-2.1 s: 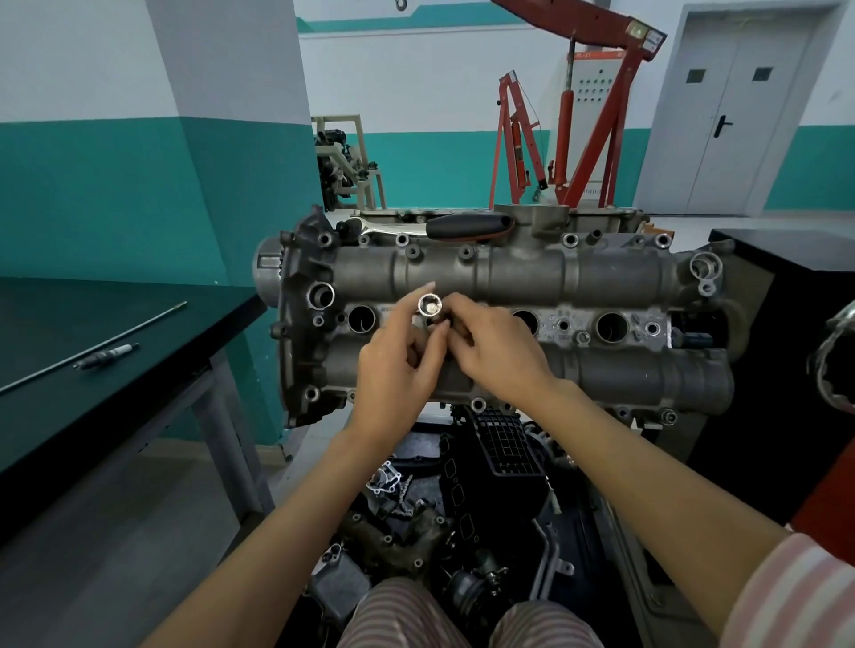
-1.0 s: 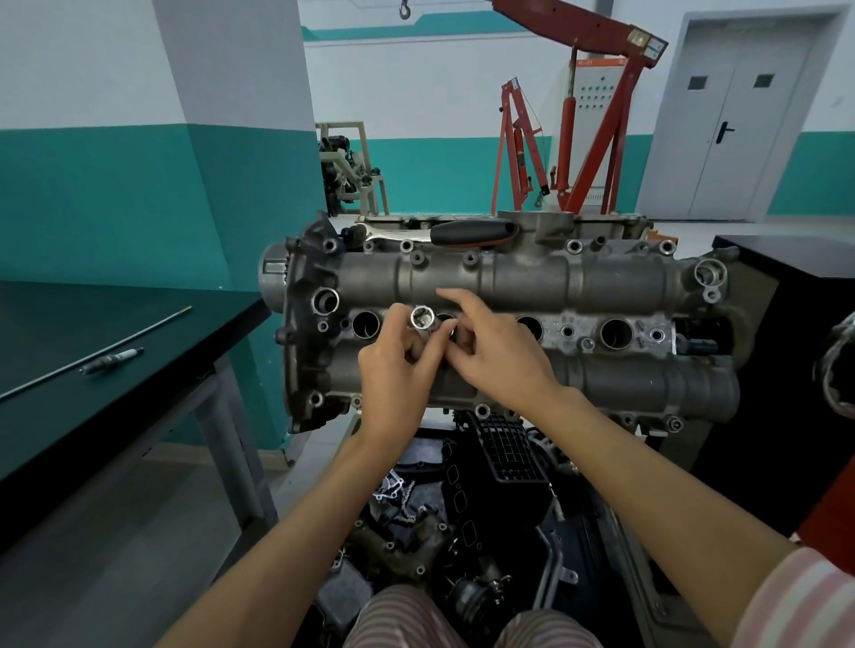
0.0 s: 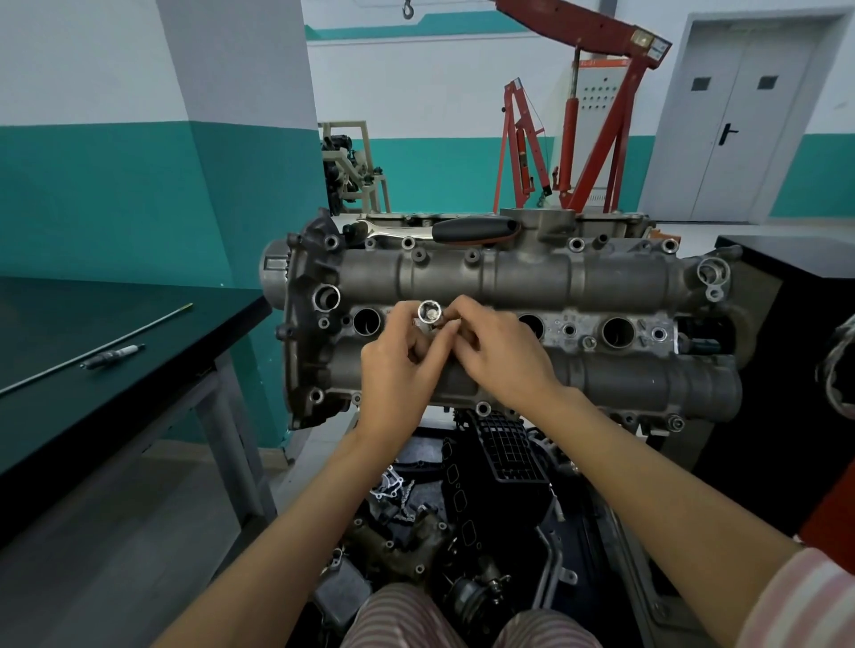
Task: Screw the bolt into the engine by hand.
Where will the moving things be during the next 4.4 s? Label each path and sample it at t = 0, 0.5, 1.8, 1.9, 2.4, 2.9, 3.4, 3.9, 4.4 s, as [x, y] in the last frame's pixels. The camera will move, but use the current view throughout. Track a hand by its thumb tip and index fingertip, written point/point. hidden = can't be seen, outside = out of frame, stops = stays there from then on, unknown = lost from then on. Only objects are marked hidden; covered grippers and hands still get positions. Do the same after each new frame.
chrome socket extension bar: [430, 315] [434, 314] [429, 311] [433, 305] stops
left hand: [451, 322]/[440, 319] [454, 323]/[446, 305] [454, 316]/[433, 328] [452, 321]/[442, 302] [449, 322]/[443, 302] [444, 318]/[439, 304] [443, 320]/[439, 312] [445, 321]/[445, 325] [443, 321]/[444, 305]
right hand: [444, 326]/[441, 314] [446, 326]/[443, 314] [441, 328]/[444, 314] [445, 324]/[436, 308] [447, 322]/[432, 300] [445, 322]/[432, 300] [442, 324]/[429, 292] [439, 328]/[431, 284] [443, 325]/[430, 296]

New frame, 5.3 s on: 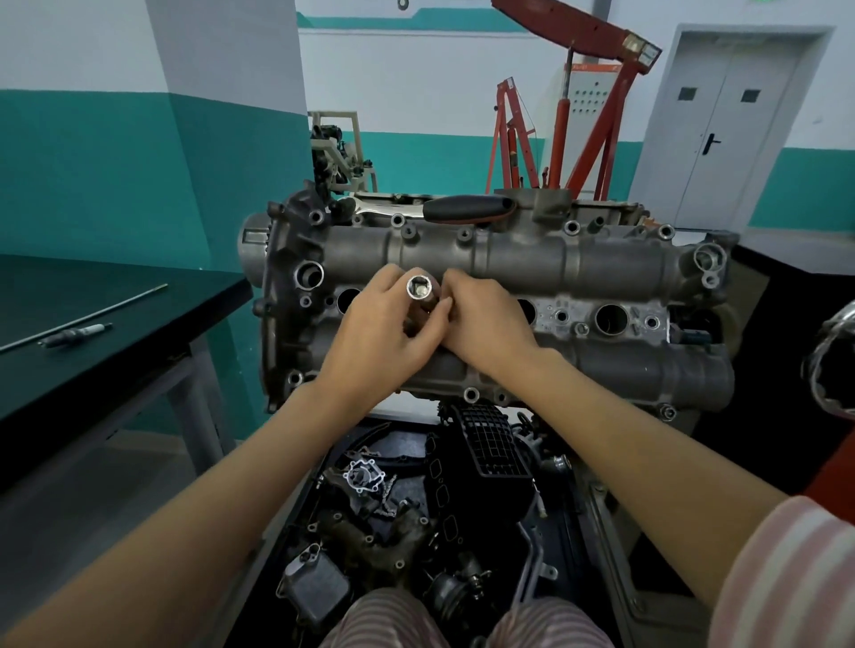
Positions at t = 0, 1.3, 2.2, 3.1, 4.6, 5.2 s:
left hand: [445, 298]/[434, 297] [442, 296]/[419, 310] [435, 302]/[431, 291] [442, 297]/[421, 311] [442, 296]/[418, 305] [442, 298]/[426, 292]
right hand: [431, 308]/[444, 303] [420, 310]/[446, 328] [422, 305]/[435, 296] [422, 305]/[442, 316] [418, 309]/[443, 321] [424, 304]/[440, 314]

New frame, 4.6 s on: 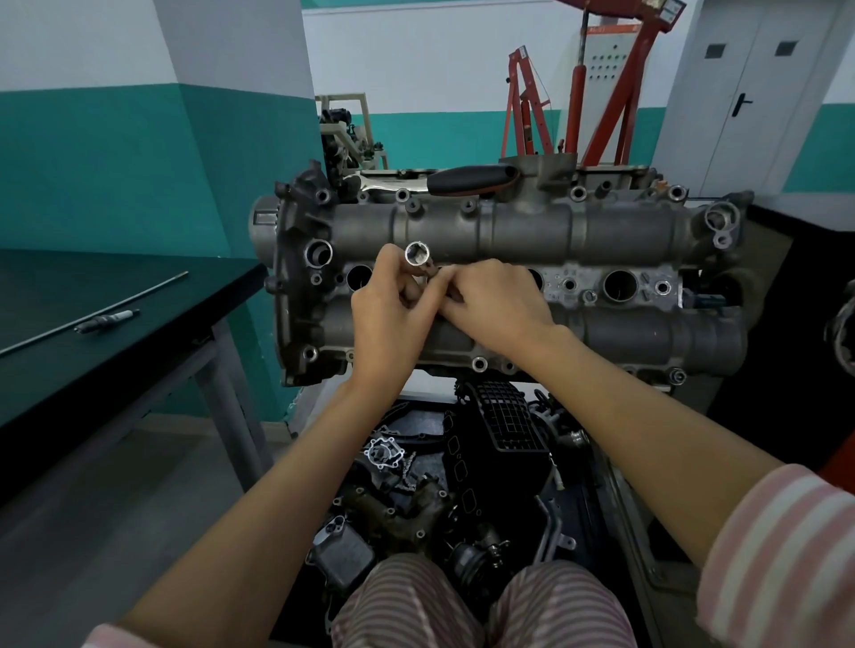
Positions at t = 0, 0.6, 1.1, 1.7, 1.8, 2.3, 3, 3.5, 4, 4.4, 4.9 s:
chrome socket extension bar: [419, 258] [424, 260] [419, 258] [425, 259] [435, 253] [432, 250] [424, 237] [431, 236] [424, 257] [432, 237] [426, 242]
left hand: [447, 268]/[424, 277] [447, 270]/[431, 264] [447, 268]/[426, 274] [449, 271]/[429, 273] [443, 271]/[433, 257] [446, 271]/[431, 271] [425, 273]/[427, 263] [435, 268]/[431, 261] [452, 269]/[425, 279] [436, 267]/[428, 280] [447, 262]/[423, 281]
right hand: [425, 282]/[451, 294] [430, 277]/[448, 288] [428, 278]/[452, 295] [427, 277]/[450, 294] [431, 274]/[449, 281] [430, 274]/[448, 278] [430, 270]/[446, 265] [431, 270]/[450, 274] [432, 276]/[453, 291] [423, 277]/[451, 278] [425, 273]/[448, 266]

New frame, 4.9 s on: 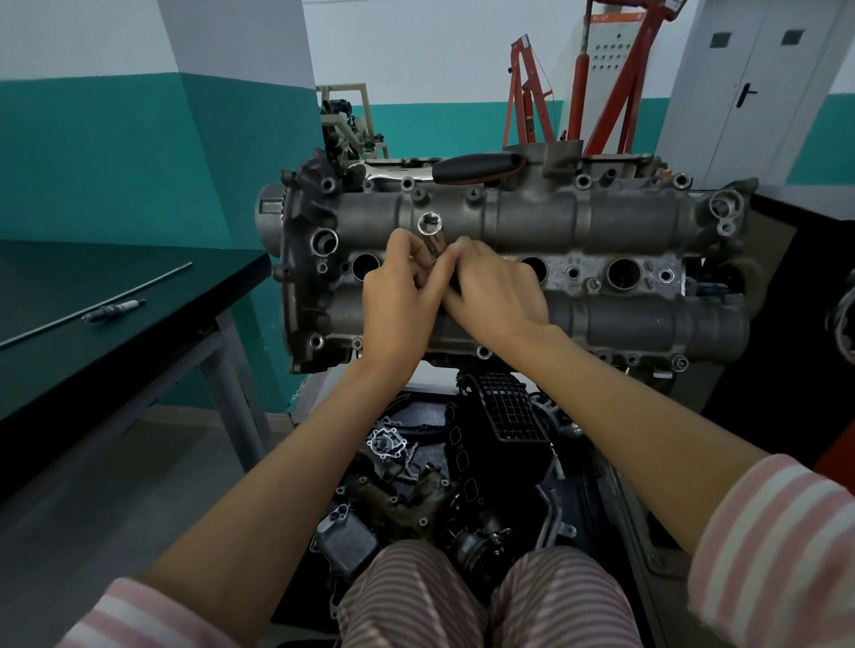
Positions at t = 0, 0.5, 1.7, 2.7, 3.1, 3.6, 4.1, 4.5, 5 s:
left hand: [453, 250]/[428, 268] [450, 255]/[428, 276] [462, 239]/[433, 291] [448, 251]/[439, 278] [448, 252]/[437, 269] [446, 251]/[442, 277] [450, 246]/[444, 278] [450, 252]/[441, 269] [447, 249]/[447, 263]
right hand: [430, 261]/[452, 255] [440, 265]/[455, 267] [440, 266]/[455, 274] [438, 262]/[457, 265] [442, 263]/[455, 263] [442, 263]/[455, 275] [443, 259]/[454, 267] stops

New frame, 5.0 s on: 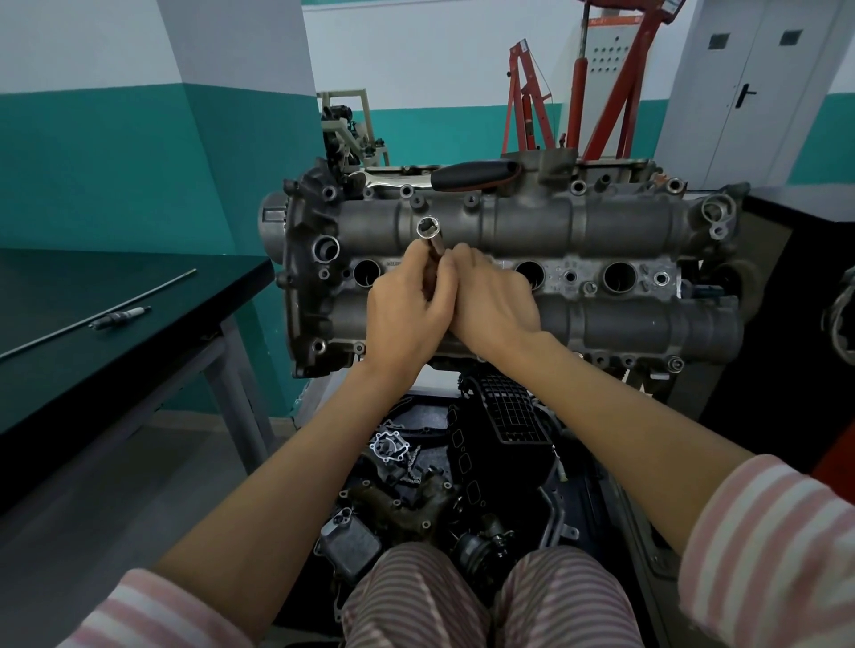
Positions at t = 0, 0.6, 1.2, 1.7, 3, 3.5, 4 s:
chrome socket extension bar: [430, 234] [436, 240] [424, 250] [433, 253] [432, 253] [432, 251] [428, 248]
left hand: [445, 255]/[445, 268] [456, 247]/[437, 290] [452, 247]/[438, 286] [452, 259]/[441, 277] [457, 249]/[441, 293] [455, 250]/[442, 291] [448, 254]/[440, 277]
right hand: [441, 272]/[453, 265] [445, 261]/[464, 285] [436, 270]/[448, 282] [444, 270]/[460, 270] [440, 273]/[456, 281] [438, 273]/[449, 277] [438, 270]/[453, 271]

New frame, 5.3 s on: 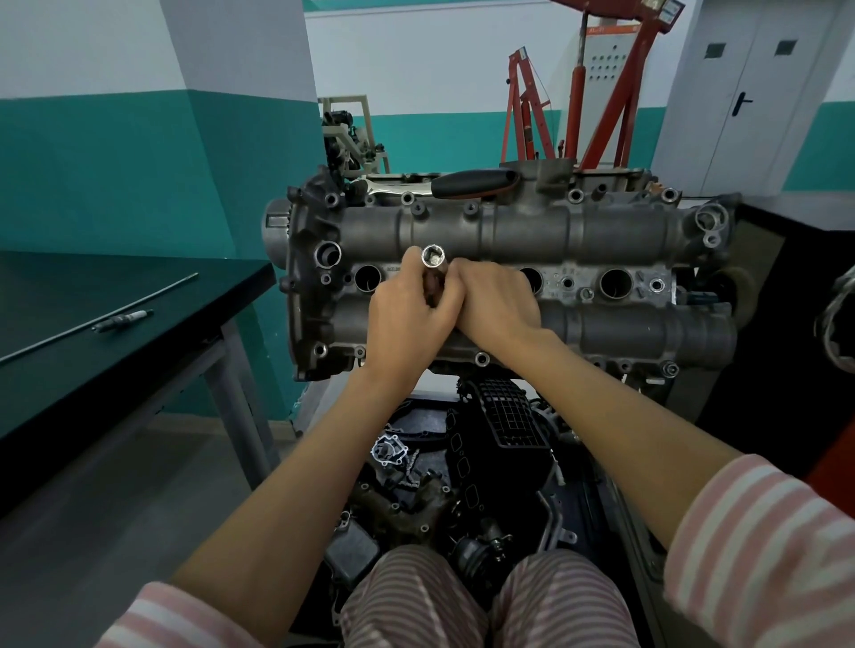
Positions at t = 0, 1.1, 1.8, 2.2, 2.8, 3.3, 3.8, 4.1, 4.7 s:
left hand: [450, 267]/[436, 282] [461, 257]/[431, 302] [452, 261]/[441, 295] [458, 255]/[433, 303] [458, 256]/[435, 302] [456, 257]/[432, 304] [448, 262]/[434, 302] [449, 264]/[440, 289] [450, 263]/[439, 292]
right hand: [445, 276]/[456, 288] [446, 277]/[460, 292] [441, 278]/[451, 277] [439, 275]/[450, 282] [440, 274]/[454, 284] [438, 274]/[453, 275] [437, 277]/[446, 290] [435, 274]/[454, 270] [442, 274]/[452, 279]

